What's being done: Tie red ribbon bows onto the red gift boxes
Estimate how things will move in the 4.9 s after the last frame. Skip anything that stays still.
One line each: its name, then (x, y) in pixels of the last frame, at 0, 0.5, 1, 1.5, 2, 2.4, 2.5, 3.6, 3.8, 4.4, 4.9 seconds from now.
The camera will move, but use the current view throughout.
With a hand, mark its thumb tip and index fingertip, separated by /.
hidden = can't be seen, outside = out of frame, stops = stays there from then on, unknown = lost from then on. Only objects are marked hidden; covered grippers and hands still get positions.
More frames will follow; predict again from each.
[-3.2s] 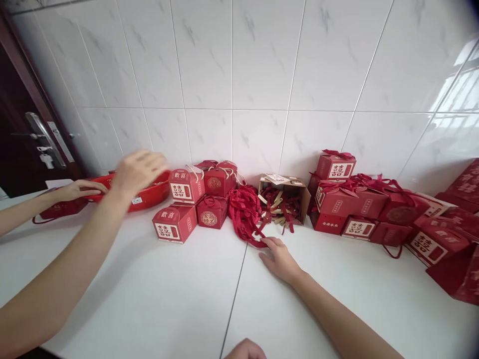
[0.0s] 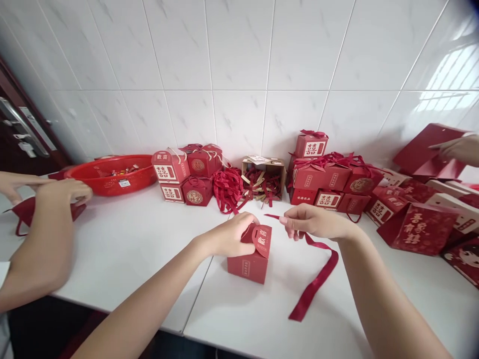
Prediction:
red square gift box: (251, 254) (254, 258) (253, 261) (253, 262) (252, 259) (253, 259) (252, 259) (262, 257) (266, 259) (269, 260) (270, 263)
red satin ribbon: (328, 265) (317, 269) (308, 272) (309, 270) (302, 273) (305, 258) (304, 267) (288, 259) (290, 260) (292, 257) (293, 263)
left hand: (253, 247)/(261, 230) (259, 241)/(268, 233) (259, 243)/(268, 237) (259, 245)/(267, 238) (250, 226)/(257, 225) (250, 232)/(259, 232) (251, 232)/(258, 232) (251, 233)/(234, 236) (252, 234)/(233, 238) (258, 244)/(237, 248) (254, 227)/(248, 235)
right hand: (278, 225)/(294, 239) (273, 239)/(292, 250) (273, 246)/(288, 259) (272, 242)/(289, 254) (256, 221)/(256, 226) (270, 214)/(270, 217) (264, 228)/(263, 223) (264, 222)/(268, 232) (264, 230)/(268, 239) (261, 228)/(255, 235) (254, 229)/(256, 241)

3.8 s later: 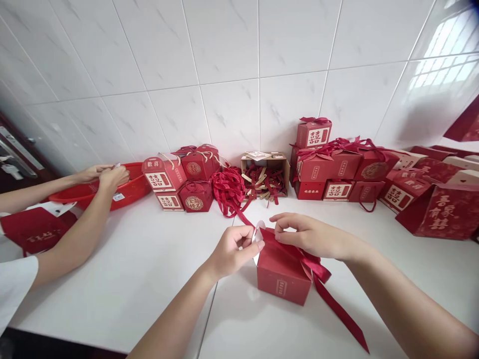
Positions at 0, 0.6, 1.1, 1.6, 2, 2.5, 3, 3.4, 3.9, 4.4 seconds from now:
red square gift box: (283, 269) (288, 271) (289, 275) (286, 269) (291, 291) (296, 298) (294, 291) (289, 304) (295, 321) (295, 321)
red satin ribbon: (318, 274) (323, 274) (327, 284) (344, 293) (343, 299) (332, 297) (277, 307) (277, 307) (300, 307) (310, 322)
left hand: (263, 242)/(242, 248) (272, 253)/(248, 260) (265, 232)/(259, 243) (263, 232)/(257, 236) (274, 260)/(256, 278) (271, 275)/(250, 295) (262, 321)/(258, 353) (252, 295)/(255, 275) (221, 267)/(222, 252) (204, 256)/(210, 243)
right hand: (278, 235)/(284, 246) (274, 234)/(268, 243) (266, 236)/(269, 250) (307, 241)/(320, 258) (326, 269)/(336, 292) (331, 271)/(327, 275) (337, 291)/(344, 321) (329, 295)/(307, 280) (340, 268)/(344, 275) (350, 268)/(362, 270)

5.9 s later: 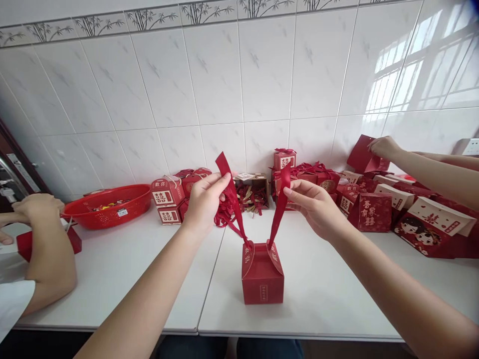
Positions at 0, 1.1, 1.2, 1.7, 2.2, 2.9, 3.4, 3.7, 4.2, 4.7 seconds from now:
red square gift box: (263, 275) (263, 275) (263, 275) (263, 275) (263, 275) (263, 275) (265, 273) (265, 271) (265, 272) (271, 281)
red satin ribbon: (269, 237) (268, 210) (266, 210) (258, 219) (259, 226) (264, 254) (262, 258) (263, 255) (263, 256) (266, 259)
left hand: (231, 174)/(237, 173) (267, 203)/(242, 172) (264, 205)/(247, 177) (253, 201)/(251, 187) (257, 210)/(256, 192) (209, 269)/(216, 262) (252, 255)/(248, 249) (253, 256)/(247, 249) (253, 257)/(240, 264) (242, 276)/(242, 280)
right hand: (286, 190)/(288, 193) (271, 203)/(265, 204) (270, 203)/(267, 207) (274, 219)/(262, 221) (271, 222)/(260, 221) (334, 251)/(334, 249) (265, 271)/(262, 236) (267, 267)/(265, 237) (274, 255)/(279, 247) (293, 252)/(296, 264)

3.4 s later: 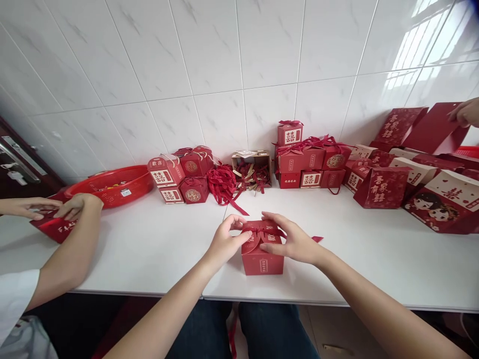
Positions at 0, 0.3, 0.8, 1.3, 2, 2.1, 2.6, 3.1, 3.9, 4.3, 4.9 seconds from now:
red square gift box: (262, 249) (263, 247) (262, 247) (268, 257) (268, 257) (268, 257) (268, 257) (268, 257) (305, 169) (309, 131) (313, 131)
red satin ribbon: (260, 234) (261, 232) (261, 233) (263, 237) (270, 228) (269, 230) (263, 237) (264, 239) (315, 154) (310, 120) (315, 121)
left hand: (250, 232)/(246, 226) (251, 233)/(245, 226) (251, 234)/(238, 240) (239, 252)/(240, 255) (259, 237)/(273, 230) (260, 236)/(274, 234) (246, 235)/(249, 241) (247, 230)/(243, 238) (242, 213)/(236, 205) (242, 217)/(238, 210) (229, 216)/(229, 208)
right hand: (262, 247)/(260, 214) (264, 243)/(264, 214) (273, 232)/(278, 224) (292, 229)/(295, 240) (271, 237)/(274, 241) (273, 239)/(276, 241) (284, 242)/(287, 243) (287, 240)/(292, 244) (306, 180)/(323, 169) (302, 129)/(314, 128) (247, 214)/(244, 205)

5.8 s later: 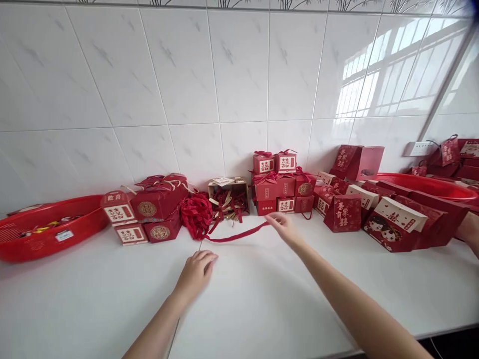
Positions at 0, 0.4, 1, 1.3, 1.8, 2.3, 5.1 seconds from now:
red satin ribbon: (236, 236) (239, 226) (239, 226) (239, 226) (235, 233) (236, 240) (246, 280)
left hand: (211, 262)/(220, 258) (208, 266)/(219, 253) (210, 266)/(219, 254) (209, 262)/(212, 260) (214, 251)/(218, 248) (228, 252)/(227, 244) (181, 191)/(167, 182)
right hand: (267, 214)/(267, 219) (274, 166)/(284, 151) (278, 164)/(285, 151) (248, 201)/(247, 201) (238, 242)/(231, 250) (246, 238)/(239, 241) (270, 278)/(252, 274)

